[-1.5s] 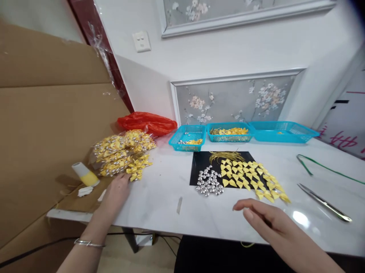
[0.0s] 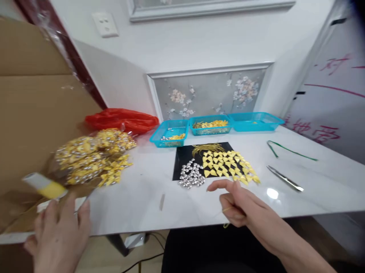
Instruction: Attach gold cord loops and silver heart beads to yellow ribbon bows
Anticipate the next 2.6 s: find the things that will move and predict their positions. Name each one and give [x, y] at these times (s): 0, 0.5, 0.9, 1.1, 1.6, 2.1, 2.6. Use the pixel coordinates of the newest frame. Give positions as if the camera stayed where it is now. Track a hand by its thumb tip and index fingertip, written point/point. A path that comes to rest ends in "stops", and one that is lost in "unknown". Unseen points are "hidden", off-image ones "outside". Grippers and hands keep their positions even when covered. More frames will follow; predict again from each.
gold cord: [226, 224] [225, 213] [228, 219] [227, 215] [242, 218] [234, 215] [229, 220]
right hand: [227, 177]/[208, 194] [228, 179]/[206, 192] [221, 190]/[208, 194] [232, 206]/[237, 220] [246, 201]/[248, 224] [244, 209]/[243, 230] [243, 218]/[246, 237]

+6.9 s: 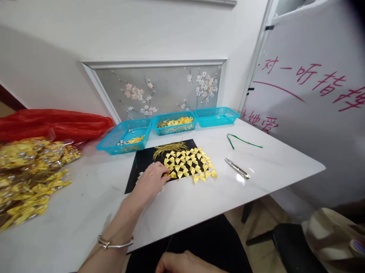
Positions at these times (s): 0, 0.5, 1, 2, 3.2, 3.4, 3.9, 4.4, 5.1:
yellow ribbon bow: [170, 175] [174, 183] [176, 225] [180, 234] [174, 241] [174, 239] [178, 242] [171, 234] [153, 230]
gold cord: hidden hidden hidden [180, 257] [178, 263] [179, 263] [179, 261] [173, 261] hidden
left hand: [172, 174]/[172, 166] [179, 178]/[177, 181] [172, 215]/[169, 222] [165, 239]/[157, 224] [154, 259]/[157, 227] [164, 248]/[160, 225] [158, 255]/[157, 228] [146, 241]/[149, 240] [143, 246]/[137, 232]

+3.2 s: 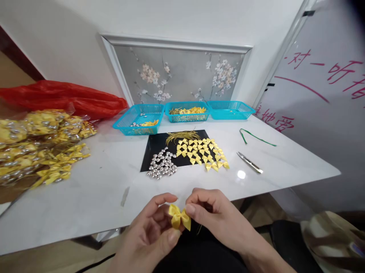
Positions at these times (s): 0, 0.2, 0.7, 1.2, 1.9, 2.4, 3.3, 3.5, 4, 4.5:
yellow ribbon bow: [180, 217] [179, 216] [183, 218] [175, 211] [159, 206] [159, 204] [182, 219] [184, 220] stops
left hand: [181, 221]/[176, 199] [186, 215]/[177, 198] [181, 220]/[177, 200] [169, 207]/[169, 208] [159, 214]/[157, 201] [157, 214]/[156, 197] [166, 220]/[174, 208] [166, 223]/[173, 215] [168, 222]/[175, 215] [170, 223]/[177, 214]
right hand: [183, 207]/[189, 219] [181, 209]/[190, 220] [179, 205]/[191, 218] [188, 194]/[179, 198] [181, 207]/[170, 213] [176, 208]/[164, 216] [182, 214]/[174, 223] [183, 214]/[173, 225] [185, 213]/[173, 224] [186, 211]/[178, 218]

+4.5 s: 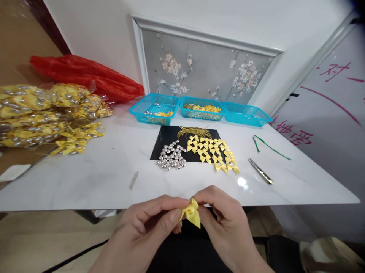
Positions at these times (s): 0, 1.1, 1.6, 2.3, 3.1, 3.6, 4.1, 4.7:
yellow ribbon bow: [191, 212] [155, 175] [165, 182] [172, 189] [180, 183] stops
gold cord: hidden [203, 191] [198, 193] [184, 194] [172, 194] [174, 196] hidden hidden
silver heart bead: hidden hidden hidden hidden [166, 175] [170, 182] [181, 199] [183, 201]
left hand: [181, 212]/[187, 204] [151, 175]/[151, 171] [163, 184]/[160, 178] [168, 186]/[168, 182] [165, 174]/[169, 177] [170, 183]/[169, 178] [179, 204]/[176, 197] [181, 204]/[180, 196]
right hand: [197, 203]/[189, 209] [281, 189]/[278, 197] [236, 180]/[230, 182] [180, 189]/[180, 195] [188, 183]/[185, 188] [196, 182]/[186, 181] [189, 190]/[183, 200] [187, 196]/[183, 204]

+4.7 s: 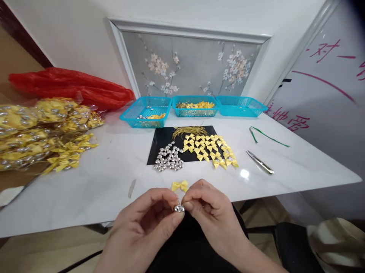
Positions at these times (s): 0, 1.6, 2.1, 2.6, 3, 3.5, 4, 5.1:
gold cord: hidden [177, 203] [178, 203] [177, 204] [178, 203] [185, 196] hidden hidden
silver heart bead: [179, 208] hidden hidden [154, 130] stops
silver heart bead: hidden hidden hidden hidden [166, 157] [169, 196] [178, 207] [184, 202]
sewing needle: hidden [199, 191] [192, 196] [188, 199] [193, 195] [186, 201] stops
right hand: [185, 201]/[181, 210] [200, 186]/[199, 199] [196, 193]/[194, 204] [192, 198]/[190, 209] [197, 194]/[194, 204] [195, 201]/[188, 210] [199, 201]/[185, 211] [197, 202]/[183, 205]

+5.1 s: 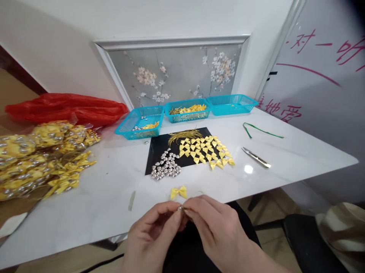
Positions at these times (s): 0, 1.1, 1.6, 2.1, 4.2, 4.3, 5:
yellow ribbon bow: [179, 193] [179, 193] [179, 192] [176, 192] [175, 205] [174, 205] [176, 203]
gold cord: hidden [211, 188] [209, 193] [213, 198] [207, 214] [188, 223] [190, 220]
silver heart bead: [181, 209] [176, 201] [178, 201] [178, 201] hidden [181, 227] [190, 221]
sewing needle: [184, 210] [268, 181] [262, 178] [292, 199] hidden [192, 220] [187, 206]
left hand: [187, 213]/[183, 209] [183, 199]/[185, 198] [171, 191]/[177, 188] [175, 195]/[176, 196] [176, 207]/[175, 207] [173, 208]/[173, 208] [170, 208]/[169, 208]
right hand: [192, 209]/[180, 213] [276, 173]/[267, 181] [264, 166]/[263, 179] [281, 185]/[278, 194] [214, 237]/[208, 236] [209, 224]/[200, 230] [205, 213]/[185, 215]

